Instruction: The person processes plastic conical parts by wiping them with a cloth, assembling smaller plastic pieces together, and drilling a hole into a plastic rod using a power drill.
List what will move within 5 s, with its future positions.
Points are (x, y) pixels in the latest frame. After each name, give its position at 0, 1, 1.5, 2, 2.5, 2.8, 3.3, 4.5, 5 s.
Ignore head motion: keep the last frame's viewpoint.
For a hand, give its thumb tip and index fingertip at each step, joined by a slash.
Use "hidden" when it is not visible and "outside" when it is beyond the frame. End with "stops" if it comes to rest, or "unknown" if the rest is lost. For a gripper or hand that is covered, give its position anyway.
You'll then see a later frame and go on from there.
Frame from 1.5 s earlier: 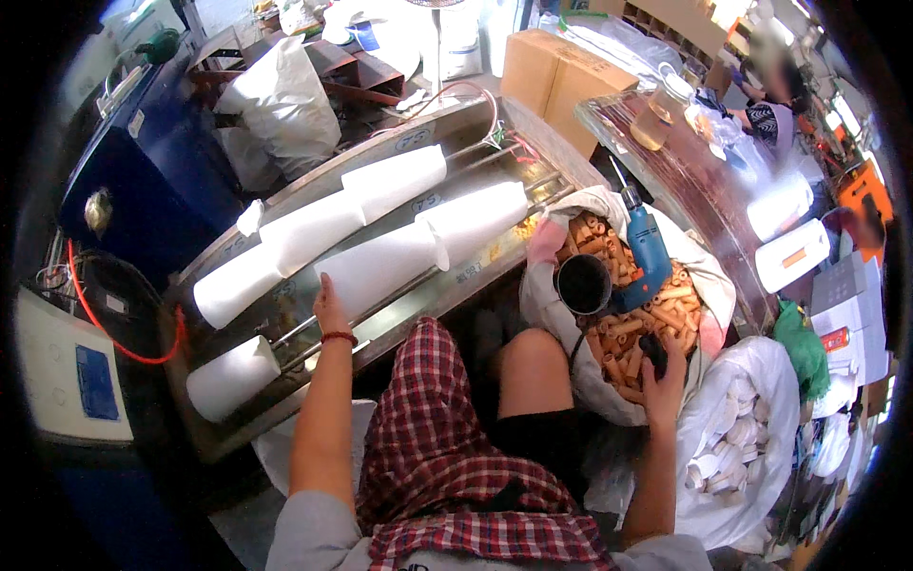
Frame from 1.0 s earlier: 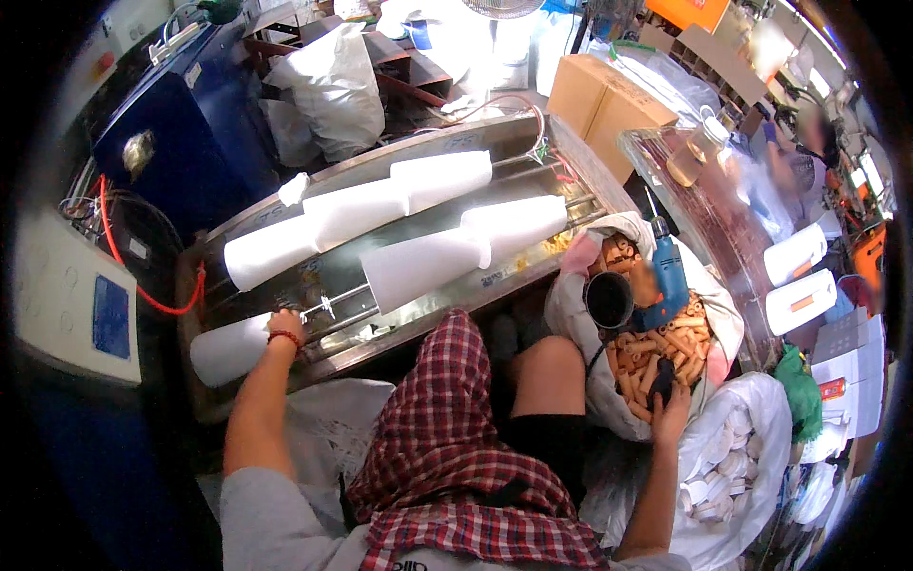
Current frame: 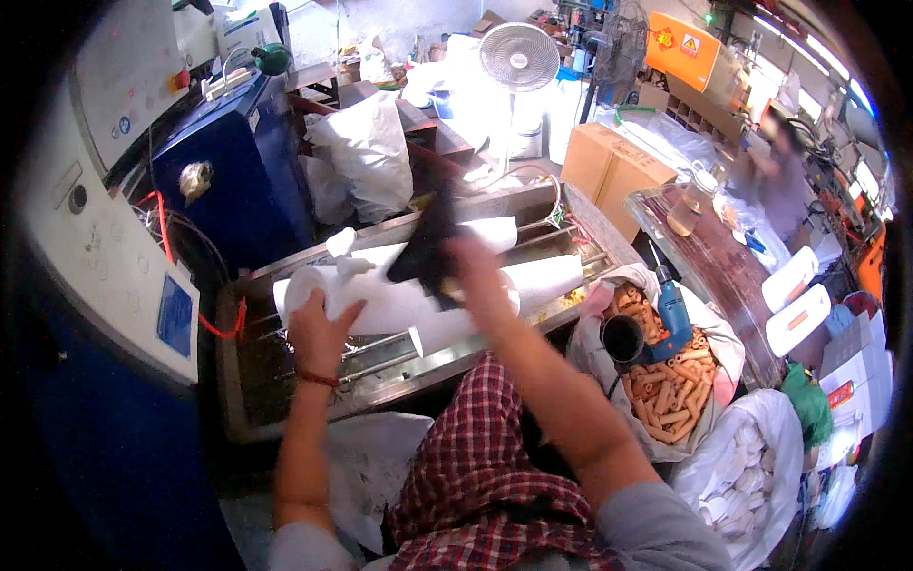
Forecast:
white conical plastic jug: (349, 297) (384, 339) (422, 285) (582, 318) (519, 444) (512, 440) (563, 436) (547, 452) (544, 453)
yellow and black cloth: (428, 250) (319, 341) (447, 300) (563, 359) (675, 404) (681, 412) stops
left hand: (357, 305)/(323, 307) (393, 374)/(360, 358) (335, 338)/(338, 323) (460, 358)/(457, 335) (412, 415)/(407, 404) (408, 416)/(392, 392) (455, 411)/(446, 393) (469, 423)/(448, 395) (471, 429)/(449, 390)
right hand: (455, 251)/(446, 239) (341, 310)/(335, 319) (417, 349)/(404, 325) (546, 374)/(555, 352) (680, 411)/(683, 401) (677, 378)/(678, 374) (633, 359)/(633, 344) (491, 412)/(477, 391) (488, 416)/(481, 395)

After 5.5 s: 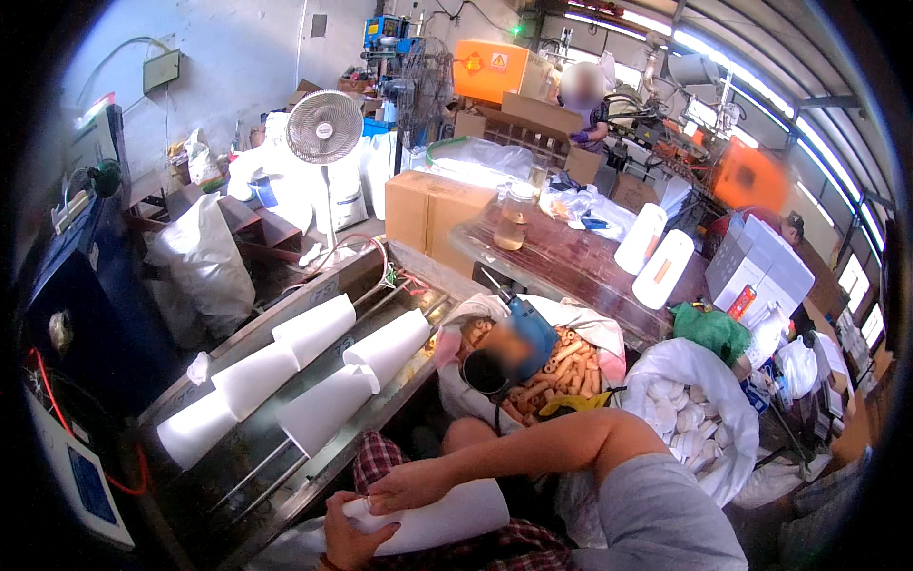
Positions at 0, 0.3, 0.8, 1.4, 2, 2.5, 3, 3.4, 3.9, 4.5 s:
white conical plastic jug: (439, 517) (442, 520) (439, 516) (442, 518) (431, 514) (422, 503) (319, 405) (352, 390) (332, 405) (283, 403)
tan tubular handle: hidden hidden hidden hidden (372, 499) (372, 473) (367, 461) (363, 450) (338, 463) (301, 464)
white plastic lid: hidden hidden hidden hidden hidden hidden (698, 414) (450, 380) (389, 400) (351, 390)
left hand: (391, 523)/(348, 495) (391, 525)/(347, 495) (389, 521)/(348, 492) (393, 526)/(350, 498) (367, 513)/(354, 494) (387, 483)/(364, 471) (297, 448)/(309, 444) (355, 434)/(358, 431) (341, 446)/(340, 453) (299, 445)/(303, 451)
right hand: (378, 512)/(380, 504) (380, 514)/(377, 498) (376, 507)/(380, 494) (379, 513)/(385, 500) (546, 425)/(543, 408) (683, 459)/(685, 438) (688, 424)/(704, 405) (460, 408)/(482, 388) (406, 426)/(406, 393) (373, 409)/(375, 386)

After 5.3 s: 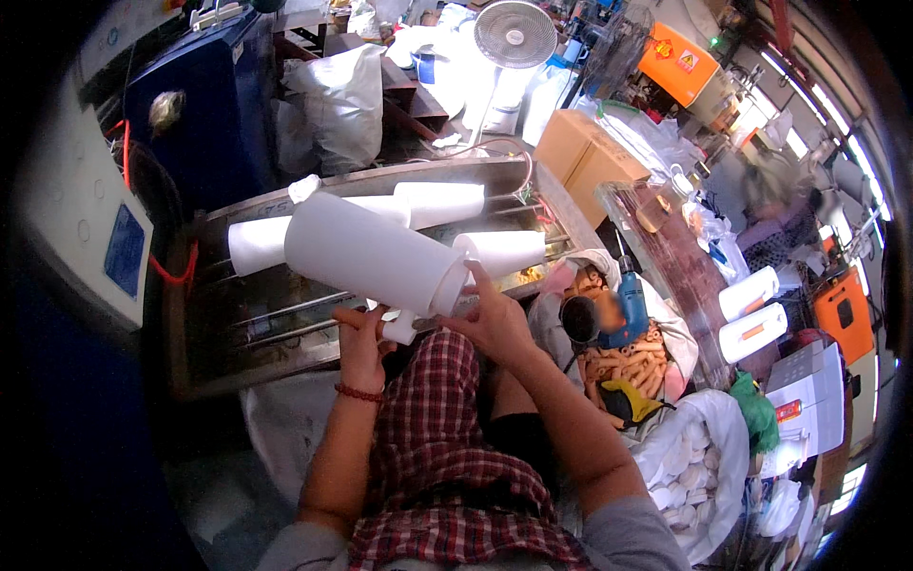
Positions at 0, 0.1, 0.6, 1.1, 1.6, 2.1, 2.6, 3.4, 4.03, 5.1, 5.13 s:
white conical plastic jug: (374, 256) (375, 260) (366, 261) (373, 253) (386, 333) (457, 427) (466, 429) stops
blue power drill: (631, 304) (631, 304) (631, 304) (631, 304) (631, 304) (633, 309) (642, 316) (641, 413) (619, 442) (562, 398) (563, 398)
tan tubular handle: (357, 320) (354, 320) (349, 322) (357, 319) hidden hidden hidden hidden hidden (444, 382) (444, 382)
white plastic lid: (455, 287) (451, 288) (446, 283) (448, 316) (567, 345) hidden hidden hidden hidden hidden hidden
left hand: (381, 305)/(371, 314) (379, 306)/(372, 313) (368, 310)/(369, 309) (380, 312)/(360, 323) (376, 314)/(380, 320) (469, 383)/(457, 368) (563, 320)/(562, 313) (559, 326)/(559, 318) (563, 323)/(561, 316) (442, 320)/(444, 319) (444, 320)/(446, 320)
right hand: (447, 321)/(469, 262) (452, 320)/(461, 263) (450, 302)/(477, 240) (450, 317)/(454, 296) (577, 365)/(568, 354) (626, 331)/(614, 332) (645, 331)/(632, 328) (639, 449)/(619, 443) (622, 480)/(602, 474) (580, 431)/(561, 429) (580, 431)/(562, 428)

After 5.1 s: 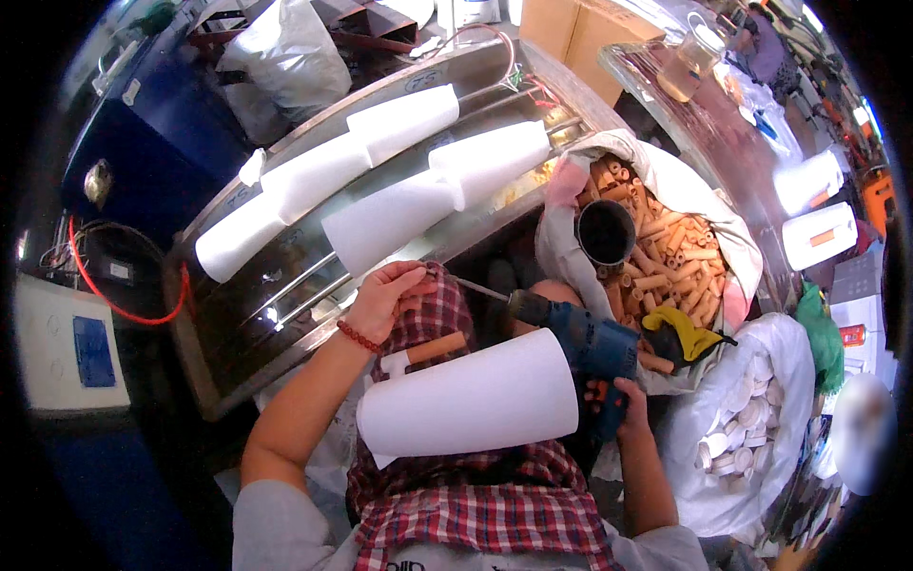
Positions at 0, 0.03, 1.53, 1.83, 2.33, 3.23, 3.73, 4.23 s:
white conical plastic jug: (468, 395) (468, 395) (406, 401) (398, 399) (404, 396) (429, 414) (441, 430) (464, 438)
blue power drill: (591, 344) (591, 344) (593, 342) (591, 343) (590, 345) (584, 346) (592, 351) (629, 346)
tan tubular handle: (435, 347) (435, 347) (376, 336) (380, 323) (390, 317) (416, 337) (416, 358) (410, 391)
left hand: (417, 271)/(423, 268) (419, 272)/(424, 269) (376, 345)/(374, 338) (377, 321)/(368, 326) (385, 318)/(383, 317) (410, 349)/(402, 331) (405, 374)/(395, 346) (408, 395)/(393, 368)
right hand: (618, 380)/(598, 373) (618, 380)/(598, 372) (624, 375)/(604, 369) (624, 376)/(604, 371) (624, 380)/(603, 370) (625, 385)/(603, 363) (635, 396)/(620, 374) (677, 391)/(659, 370)

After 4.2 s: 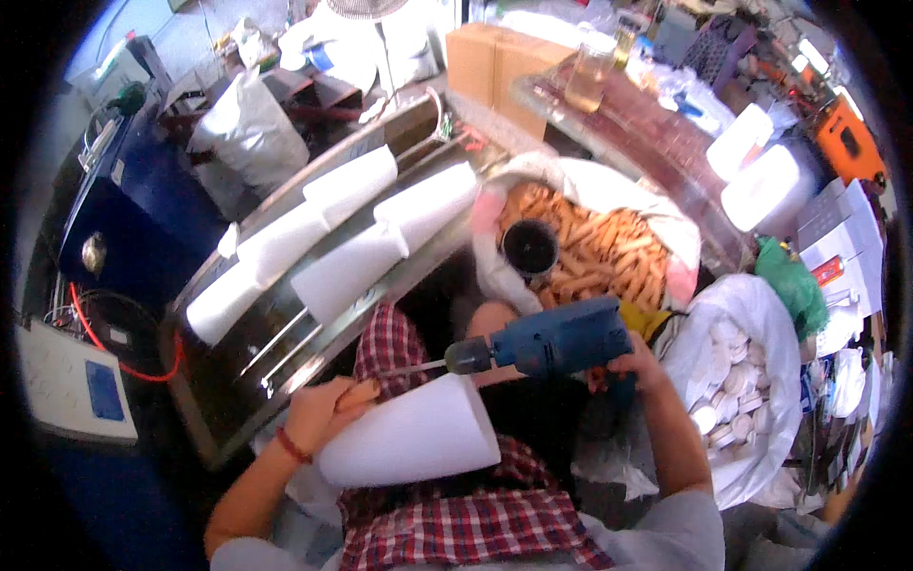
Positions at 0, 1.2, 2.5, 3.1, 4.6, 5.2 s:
white conical plastic jug: (411, 433) (430, 436) (739, 188) (745, 201) stops
blue power drill: (564, 340) (601, 216) stops
tan tubular handle: (358, 394) hidden (733, 198) (743, 208) stops
white conical plastic jug: hidden hidden hidden (277, 525) (305, 488) (251, 358)
left hand: (370, 411)/(356, 390) (268, 364)/(264, 334) (313, 502)/(300, 503) (267, 554)/(274, 548) unknown
right hand: (614, 367)/(594, 354) (379, 439)/(372, 407) (703, 205)/(705, 198) (421, 391)/(401, 371) (330, 507)/(297, 505) (539, 321)/(541, 280)

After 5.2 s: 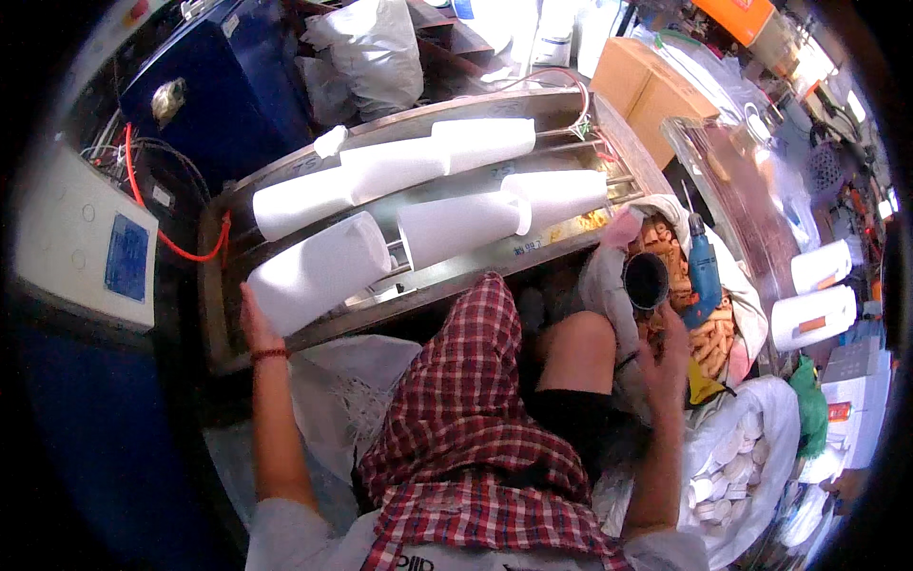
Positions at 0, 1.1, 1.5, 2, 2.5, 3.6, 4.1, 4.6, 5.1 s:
yellow and black cloth: (703, 383) (562, 308) (565, 314) (556, 289) (447, 156) (334, 203) (520, 256) (667, 388) (667, 388)
white conical plastic jug: (484, 143) (468, 149) (415, 161) (392, 146) (402, 185) (401, 224) (434, 235) (437, 373) (447, 372)
white conical plastic jug: (391, 168) (391, 168) (349, 180) (339, 183) (329, 186) stops
white conical plastic jug: (300, 203) (300, 203) (279, 211) (247, 228) stops
left hand: (242, 288)/(257, 281) (538, 156)/(545, 142) (490, 169)/(482, 168) (451, 130)/(428, 98) (446, 204)/(400, 188) (361, 267)/(323, 254) (348, 268)/(387, 250) (372, 342)/(383, 331) (398, 346)/(373, 308)
right hand: (642, 351)/(661, 315) (556, 291)/(543, 290) (561, 283)/(544, 281) (568, 279)/(553, 263) (471, 120)/(456, 128) (347, 211)/(353, 188) (535, 287)/(528, 263) (703, 367)/(708, 360) (714, 306)/(715, 313)

